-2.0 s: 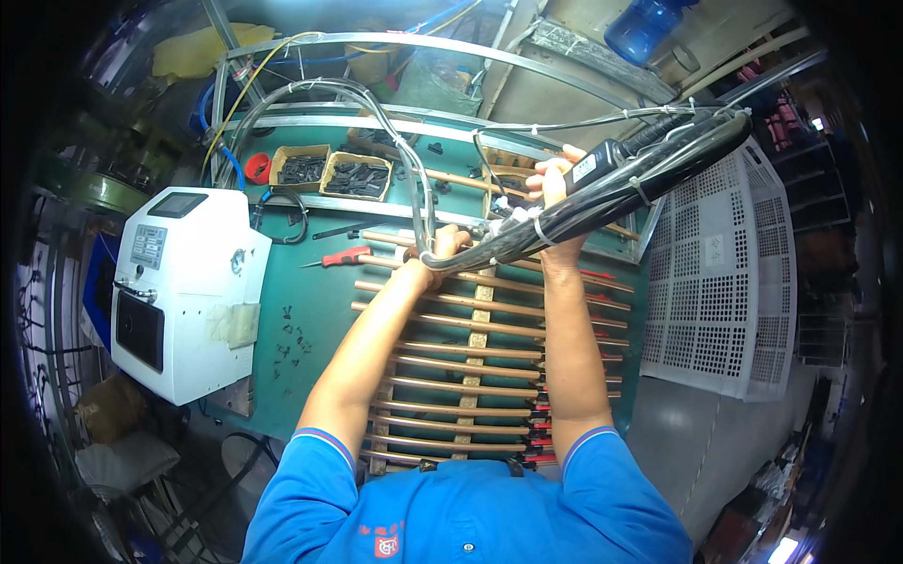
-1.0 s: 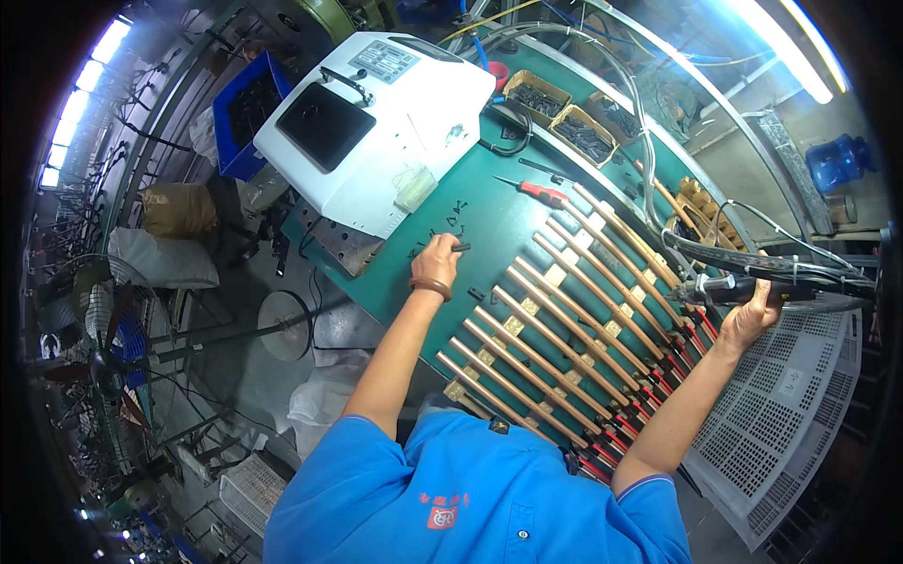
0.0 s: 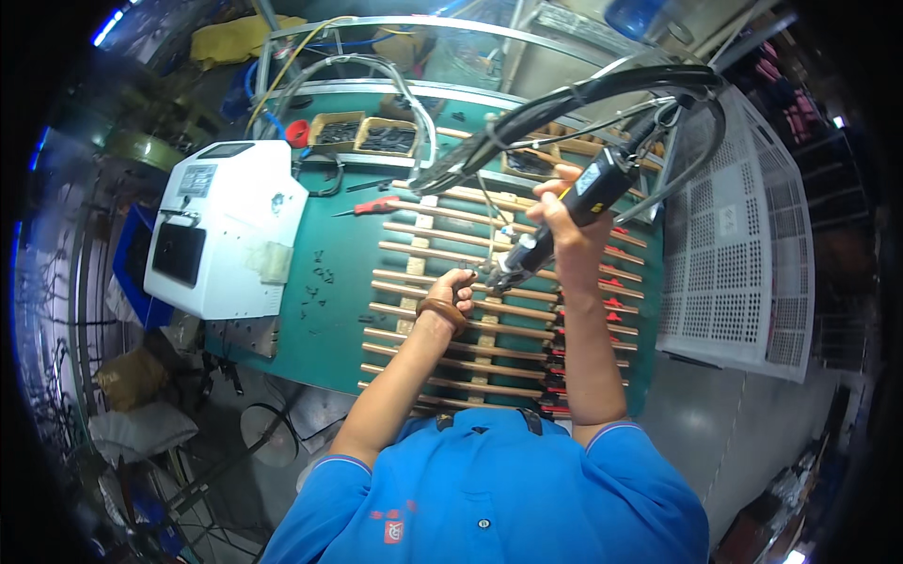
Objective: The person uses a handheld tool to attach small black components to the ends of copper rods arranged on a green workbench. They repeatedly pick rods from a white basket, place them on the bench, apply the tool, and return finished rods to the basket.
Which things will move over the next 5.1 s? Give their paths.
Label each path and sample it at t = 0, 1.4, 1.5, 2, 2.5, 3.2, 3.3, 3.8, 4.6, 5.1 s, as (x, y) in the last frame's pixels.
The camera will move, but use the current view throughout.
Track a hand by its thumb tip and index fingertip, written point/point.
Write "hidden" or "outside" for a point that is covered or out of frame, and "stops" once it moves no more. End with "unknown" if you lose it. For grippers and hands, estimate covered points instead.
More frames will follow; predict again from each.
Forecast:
black electric screwdriver: (578, 204) (598, 230) (597, 230) (595, 229) (602, 222) (588, 141) (580, 144) (579, 145) (585, 141) (573, 143)
small black plastic clip: (467, 283) (491, 299) (490, 299) (493, 299) (489, 289) (492, 213) (492, 203) stops
left hand: (465, 270)/(465, 275) (494, 289)/(491, 291) (490, 290)/(489, 293) (491, 286)/(492, 293) (492, 286)/(489, 286) (487, 204)/(484, 199) (485, 206)/(485, 201) stops
right hand: (548, 195)/(561, 168) (567, 216)/(583, 191) (565, 218)/(581, 192) (561, 220)/(578, 191) (573, 210)/(587, 183) (561, 134)/(574, 118) (552, 134)/(565, 115) (551, 133)/(567, 114) (552, 128)/(568, 109) (544, 133)/(559, 115)

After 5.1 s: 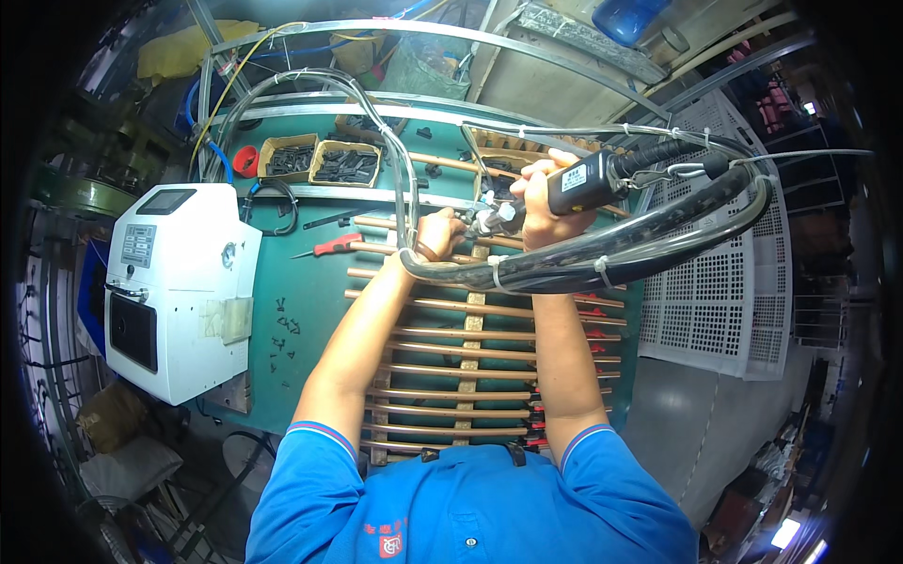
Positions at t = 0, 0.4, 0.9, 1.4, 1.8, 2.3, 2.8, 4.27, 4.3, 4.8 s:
black electric screwdriver: (567, 189) (564, 189) (550, 185) (533, 176) (529, 174) (519, 159) (524, 164) (608, 232) (612, 235) (630, 228)
small black plastic clip: (466, 230) (466, 230) hidden hidden hidden hidden hidden (428, 366) (429, 365) hidden
left hand: (461, 241)/(462, 232) (459, 240)/(462, 231) (461, 240)/(460, 233) (461, 238)/(453, 225) (461, 239)/(458, 226) (460, 226)/(462, 216) (465, 235)/(465, 220) (419, 365)/(431, 355) (423, 366)/(432, 354) (430, 306)/(433, 297)
right hand: (533, 176)/(551, 153) (532, 176)/(551, 155) (512, 177)/(537, 162) (495, 185)/(518, 161) (484, 184)/(506, 163) (472, 170)/(485, 155) (479, 171)/(492, 160) (569, 232)/(594, 192) (571, 233)/(594, 198) (595, 220)/(632, 201)

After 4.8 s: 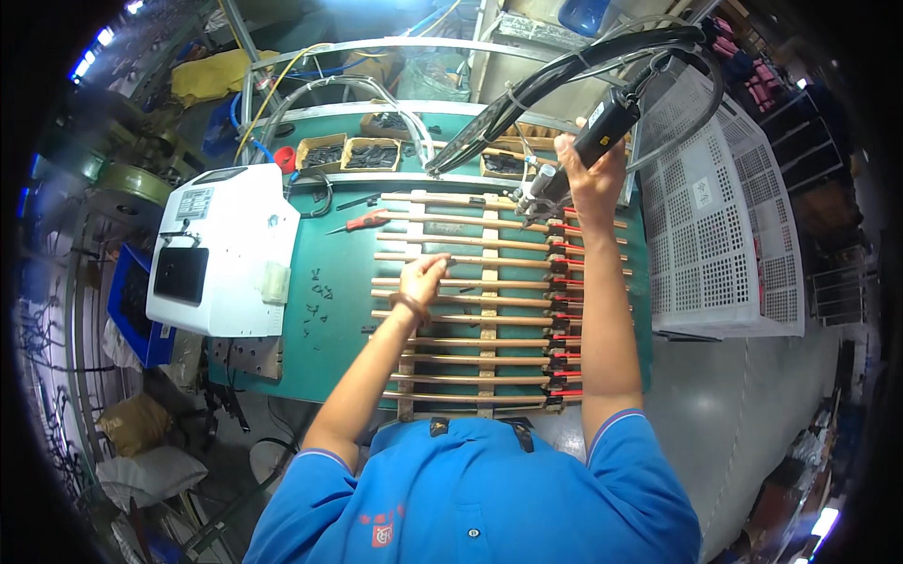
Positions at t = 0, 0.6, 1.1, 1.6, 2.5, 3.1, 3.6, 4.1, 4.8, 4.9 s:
black electric screwdriver: (590, 145) (554, 145) (549, 146) (538, 150) (542, 145) (558, 178) (559, 184) (568, 167) (559, 173) (559, 173)
left hand: (448, 263)/(451, 257) (470, 232)/(468, 224) (475, 236)/(473, 228) (470, 233)/(470, 227) (469, 222)/(467, 210) (460, 251)/(472, 247) (465, 249)/(468, 242) (476, 246)/(472, 237) (480, 251)/(481, 241) (478, 251)/(480, 241)
right hand: (561, 142)/(587, 126) (514, 142)/(532, 128) (524, 144)/(534, 127) (506, 149)/(521, 132) (513, 145)/(518, 132) (537, 160)/(550, 142) (547, 153)/(565, 141) (530, 168)/(542, 155) (521, 171)/(533, 158) (521, 173)/(533, 160)

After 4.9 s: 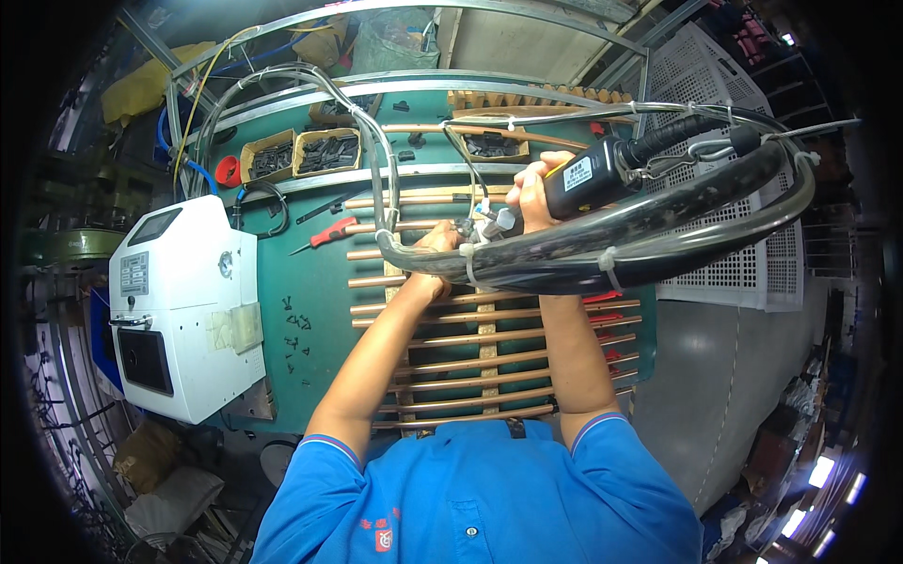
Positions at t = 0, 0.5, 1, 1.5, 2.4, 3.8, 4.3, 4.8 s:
black electric screwdriver: (576, 183) (558, 191) (530, 197) (528, 179) (540, 211) (578, 207) (580, 222) (571, 186)
left hand: (469, 254)/(469, 242) (463, 251)/(465, 239) (459, 254)/(449, 232) (468, 245)/(460, 223) (464, 250)/(457, 239) (474, 250)/(464, 234) (446, 249)/(441, 243) (467, 244)/(460, 230)
right hand: (526, 183)/(542, 166) (508, 189)/(531, 167) (480, 201)/(507, 178) (479, 200)/(493, 183) (531, 184)/(541, 165) (554, 173)/(587, 150) (547, 176)/(581, 152) (524, 193)/(544, 174)

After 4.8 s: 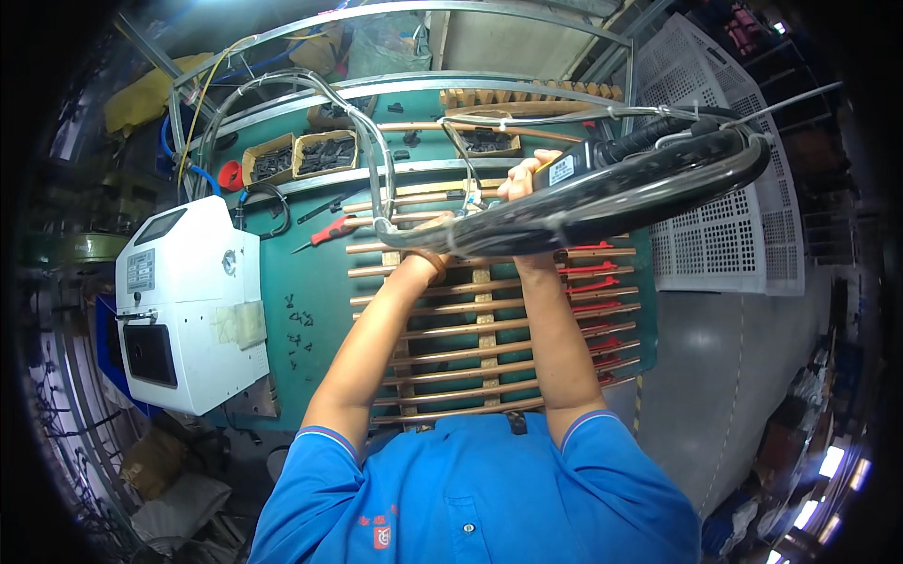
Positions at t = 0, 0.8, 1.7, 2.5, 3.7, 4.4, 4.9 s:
black electric screwdriver: (560, 172) (556, 176) (542, 179) (530, 172) (585, 200) (550, 223) (588, 221)
left hand: (466, 238)/(459, 225) (468, 241)/(461, 213) (455, 239)/(447, 238) (457, 240)/(453, 229) (398, 276)/(393, 267) (296, 301)/(309, 294) (403, 294)/(405, 271)
right hand: (516, 180)/(534, 161) (505, 184)/(525, 171) (493, 189)/(516, 169) (489, 183)/(504, 165) (543, 191)/(566, 165) (538, 196)/(540, 200) (550, 204)/(572, 177)

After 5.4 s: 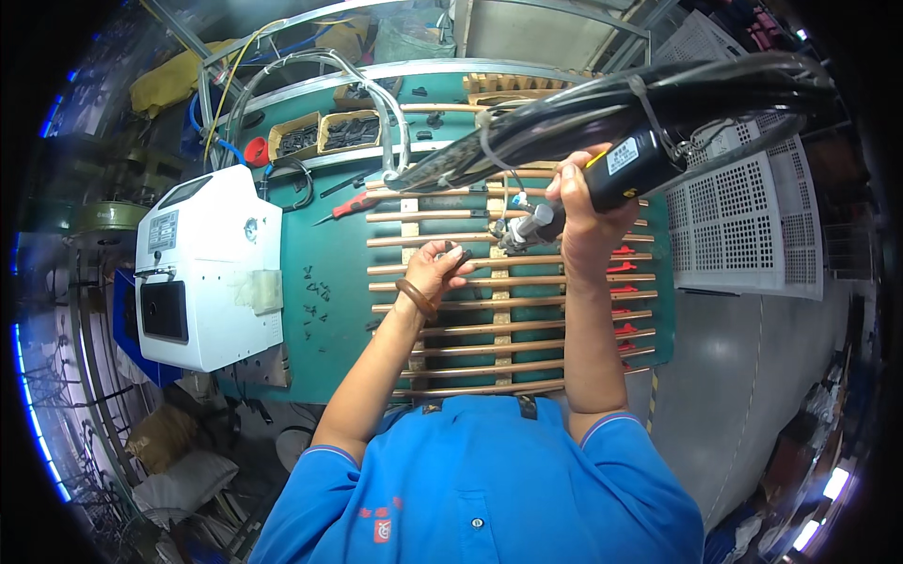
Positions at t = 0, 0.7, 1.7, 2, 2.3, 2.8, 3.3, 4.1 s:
black electric screwdriver: (604, 180) (604, 176) (571, 193) (566, 192) (560, 178) (553, 160) (628, 143) (603, 182)
small black plastic clip: (463, 258) (478, 240) (478, 236) (477, 236) (478, 236) (479, 237) (481, 237) hidden
left hand: (457, 247)/(457, 247) (473, 253)/(472, 247) (476, 245)/(469, 240) (472, 247)/(468, 241) (470, 241)/(471, 236) (482, 244)/(480, 231) (455, 229)/(451, 217) (479, 268)/(482, 258)
right hand: (565, 170)/(589, 147) (556, 171)/(581, 146) (536, 166)/(555, 150) (531, 168)/(549, 156) (510, 177)/(529, 165) (497, 191)/(508, 182) (580, 132)/(598, 108) (557, 177)/(580, 154)

